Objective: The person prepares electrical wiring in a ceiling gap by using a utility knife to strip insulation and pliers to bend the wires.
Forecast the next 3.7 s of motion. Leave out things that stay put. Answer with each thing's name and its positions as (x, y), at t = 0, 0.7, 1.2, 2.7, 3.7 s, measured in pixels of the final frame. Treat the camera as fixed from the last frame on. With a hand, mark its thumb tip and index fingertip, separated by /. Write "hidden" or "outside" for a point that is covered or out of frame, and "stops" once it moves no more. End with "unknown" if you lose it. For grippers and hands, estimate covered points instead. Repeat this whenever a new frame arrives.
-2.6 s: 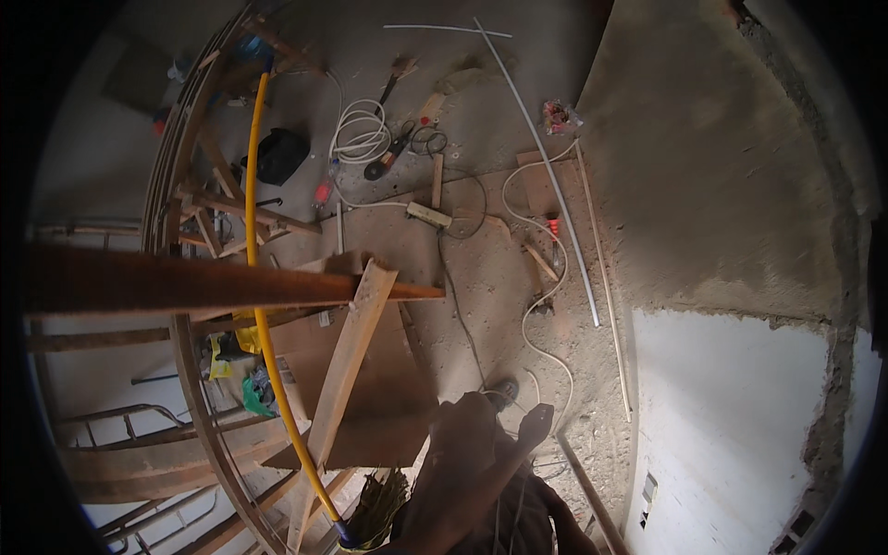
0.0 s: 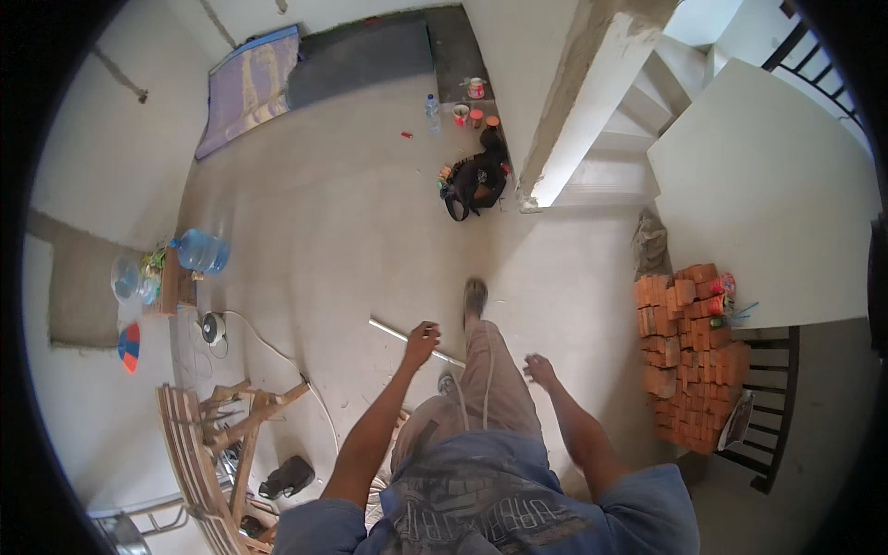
thin black screwdriver: hidden hidden hidden (399, 362) outside
left hand: (437, 329)/(438, 325) (527, 239)/(520, 229) (530, 217)/(528, 212) (383, 407)/(393, 387) outside
right hand: (525, 356)/(524, 358) (501, 198)/(502, 202) (492, 186)/(500, 188) (399, 310)/(416, 307) outside

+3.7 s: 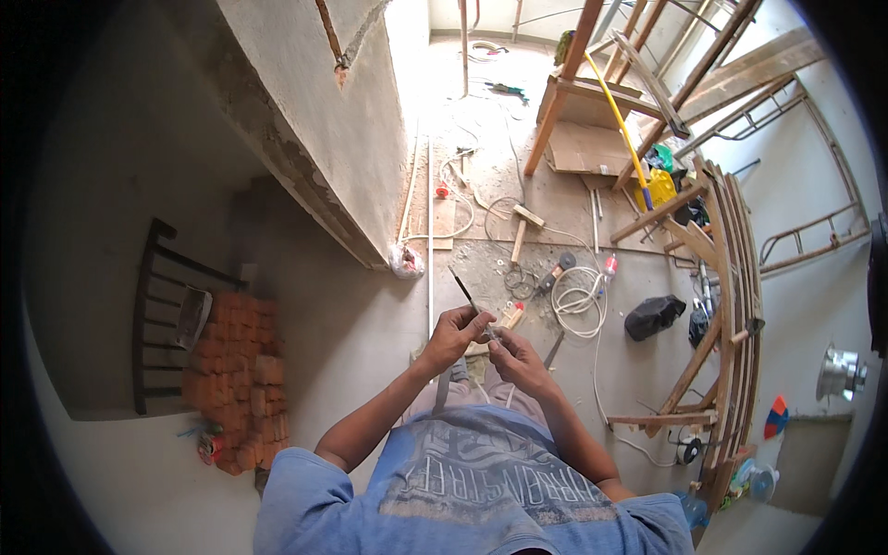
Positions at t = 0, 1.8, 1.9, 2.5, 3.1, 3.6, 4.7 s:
thin black screwdriver: (469, 297) (490, 18) (492, 21) (522, 33) (530, 29) (507, 19) outside
left hand: (485, 310)/(491, 319) (482, 12)/(484, 18) (485, 15)/(486, 20) (523, 30)/(522, 34) (530, 25)/(530, 28) (508, 15)/(508, 19) outside
right hand: (493, 343)/(483, 343) (499, 19)/(497, 26) (501, 22)/(499, 29) (523, 33)/(519, 35) (532, 30)/(529, 32) (510, 19)/(509, 22) outside

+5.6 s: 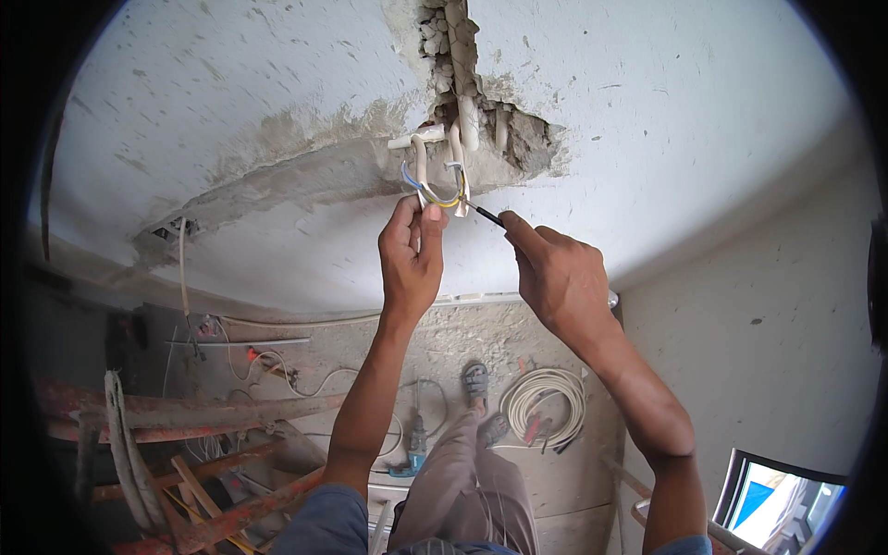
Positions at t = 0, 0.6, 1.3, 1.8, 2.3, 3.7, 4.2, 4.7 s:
thin black screwdriver: (490, 216) (455, 207) (452, 196) (520, 381) (529, 383) (533, 485) (537, 453) hidden
white cables with blue and yellow wire ends: (438, 187) (442, 196) (447, 197) (443, 185) (455, 131) (449, 188) stops
left hand: (434, 205)/(444, 211) (455, 216)/(452, 219) (460, 213)/(456, 210) (454, 207)/(441, 176) (485, 171)/(463, 172) (484, 260)/(474, 251) (449, 494)/(436, 467) (441, 479)/(431, 446)
right hand: (522, 248)/(514, 226) (482, 224)/(487, 226) (471, 216)/(468, 237) (521, 399)/(523, 404) (525, 402)/(528, 407) (523, 502)/(518, 494) (532, 460)/(533, 457) (521, 426)/(529, 417)

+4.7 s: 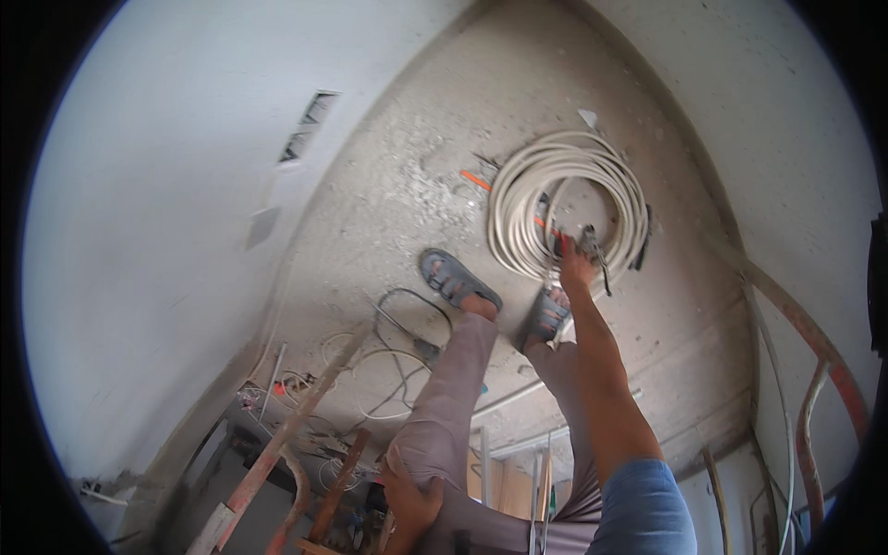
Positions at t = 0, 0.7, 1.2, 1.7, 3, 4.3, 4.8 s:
red utility knife: (561, 246) (654, 383) (555, 438) hidden hidden hidden hidden
left hand: (443, 478)/(395, 446) (402, 437)/(387, 411) unknown
right hand: (571, 261)/(575, 238) (640, 374)/(648, 359) (559, 419)/(570, 395) unknown

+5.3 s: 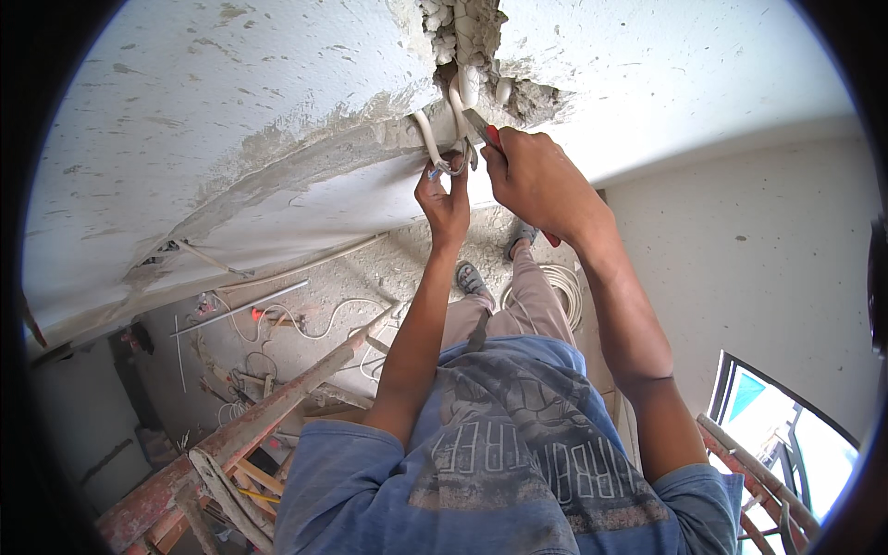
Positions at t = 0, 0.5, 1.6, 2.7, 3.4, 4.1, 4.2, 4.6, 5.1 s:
red utility knife: (491, 135) (493, 141) (493, 149) (504, 135) (499, 167) (504, 193) (521, 258) (529, 238) (525, 196)
white cables with blue and yellow wire ends: (450, 157) (450, 158) (451, 158) (442, 165) (436, 168) (430, 149) (421, 152) (424, 145) (431, 146)
left hand: (461, 160)/(461, 156) (461, 161)/(461, 152) (462, 159)/(463, 156) (456, 173)/(460, 173) (447, 173)/(451, 198) (442, 175)/(442, 172) (435, 173)/(431, 162) (452, 142)/(452, 136) (449, 155)/(443, 141)
right hand: (492, 149)/(509, 162) (494, 155)/(508, 168) (498, 165)/(512, 175) (466, 135)/(481, 152) (468, 163)/(464, 177) (475, 197)/(481, 212) (499, 253)/(500, 270) (535, 258)/(542, 250) (528, 223)/(530, 211)

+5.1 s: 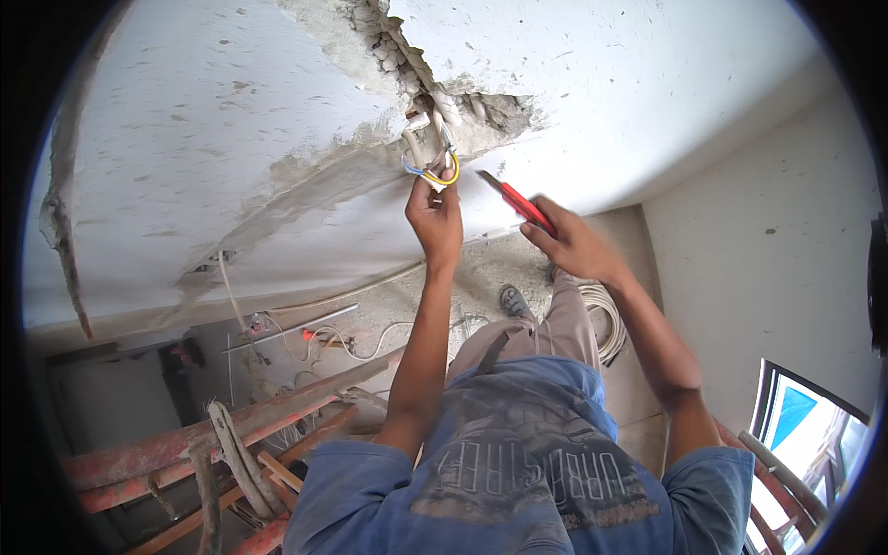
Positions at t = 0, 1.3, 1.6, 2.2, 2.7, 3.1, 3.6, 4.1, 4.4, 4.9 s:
red utility knife: (519, 203) (479, 153) (479, 152) (477, 153) (471, 152) (467, 156) (571, 192) (576, 226) (579, 220) (460, 187)
white cables with blue and yellow wire ends: (434, 166) (447, 173) (447, 173) (444, 173) (434, 169) (428, 177) (437, 171) (451, 183) stops
left hand: (450, 173)/(445, 162) (452, 162)/(462, 181) (452, 163)/(460, 182) (450, 163)/(459, 177) (443, 169)/(456, 174) (445, 216)/(450, 212) (439, 187)/(423, 172) (413, 184)/(458, 174) (442, 183)/(467, 174) (451, 191)/(463, 181)
right hand: (521, 227)/(528, 217) (483, 169)/(504, 154) (484, 167)/(503, 153) (482, 166)/(500, 156) (478, 167)/(494, 155) (478, 173)/(494, 161) (564, 214)/(571, 203) (567, 245)/(569, 239) (570, 245)/(570, 236) (476, 220)/(461, 161)

